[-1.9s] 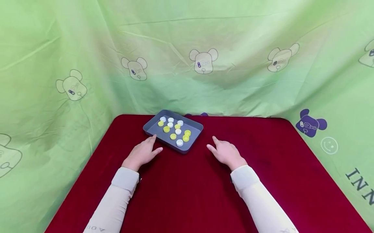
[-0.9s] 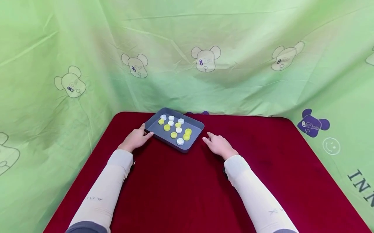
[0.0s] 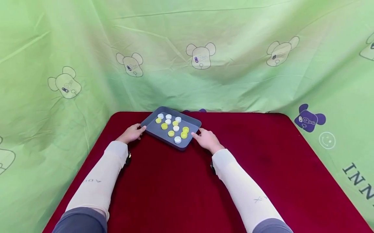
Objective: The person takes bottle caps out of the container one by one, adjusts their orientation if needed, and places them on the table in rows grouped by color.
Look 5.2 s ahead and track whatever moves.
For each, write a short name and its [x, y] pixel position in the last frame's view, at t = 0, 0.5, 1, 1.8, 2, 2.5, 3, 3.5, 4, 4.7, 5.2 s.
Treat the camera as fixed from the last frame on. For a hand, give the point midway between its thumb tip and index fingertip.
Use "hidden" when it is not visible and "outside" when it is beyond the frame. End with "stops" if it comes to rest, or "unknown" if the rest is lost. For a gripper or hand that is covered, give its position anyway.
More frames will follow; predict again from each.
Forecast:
gray rectangular tray: [171, 128] [171, 128] [173, 129] [178, 135] [181, 136] [185, 138] [189, 139] [194, 138] stops
white bottle cap: [161, 116] [161, 116] [161, 119] [162, 125] [164, 127] [167, 130] [169, 132] [174, 131] stops
white bottle cap: [169, 116] [169, 117] [169, 118] [171, 124] [173, 126] [175, 128] [177, 130] [182, 128] stops
white bottle cap: [168, 122] [168, 122] [169, 123] [174, 129] [175, 131] [178, 134] [181, 135] [186, 133] stops
left hand: [147, 128] [147, 129] [149, 133] [154, 143] [157, 146] [162, 151] [164, 154] [170, 152] stops
right hand: [200, 131] [199, 132] [201, 132] [209, 133] [213, 133] [219, 134] [222, 134] [227, 132] [229, 131] stops

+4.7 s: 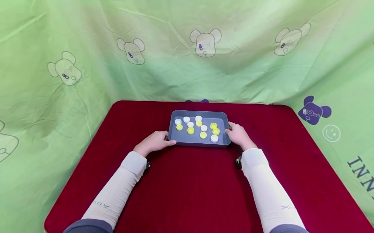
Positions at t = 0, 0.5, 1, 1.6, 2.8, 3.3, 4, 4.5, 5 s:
left hand: [175, 143] [174, 143] [173, 143] [172, 141] [181, 122] stops

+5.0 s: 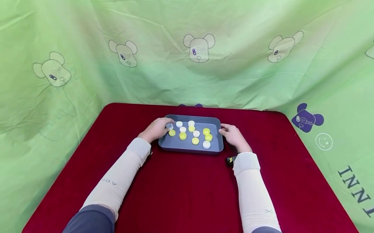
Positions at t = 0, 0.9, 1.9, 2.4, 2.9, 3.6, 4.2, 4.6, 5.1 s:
white bottle cap: [169, 126] [168, 128] [165, 132] [163, 136] [161, 139] [157, 145] [155, 152] [154, 154] [155, 156]
left hand: [175, 126] [173, 129] [171, 132] [169, 136] [167, 139] [163, 145] [161, 152] [160, 156] [161, 158]

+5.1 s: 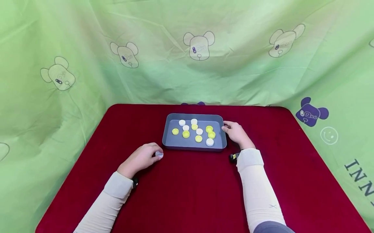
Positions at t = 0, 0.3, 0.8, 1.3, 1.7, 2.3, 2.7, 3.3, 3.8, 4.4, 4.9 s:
left hand: [164, 157] [165, 157] [165, 154] [165, 142] [173, 134] [176, 126] [179, 122] [183, 122] stops

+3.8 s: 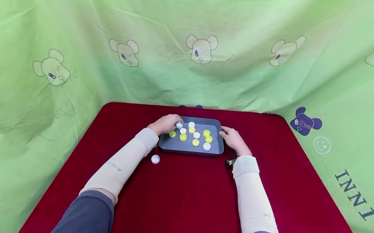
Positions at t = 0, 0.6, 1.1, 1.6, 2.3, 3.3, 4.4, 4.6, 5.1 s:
white bottle cap: [179, 125] [179, 125] [178, 125] [178, 125] [170, 127] [165, 136] [162, 147] [163, 150] [164, 153]
left hand: [183, 124] [184, 125] [183, 126] [183, 126] [176, 128] [171, 138] [169, 149] [169, 152] [170, 155]

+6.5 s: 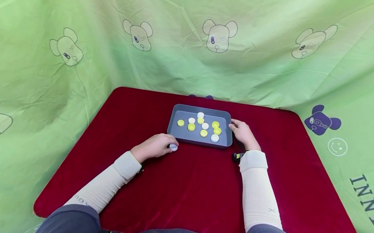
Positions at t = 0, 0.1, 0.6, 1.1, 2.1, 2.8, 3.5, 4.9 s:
left hand: [178, 150] [178, 150] [177, 151] [177, 151] [182, 142] [188, 133] [192, 123] [197, 121]

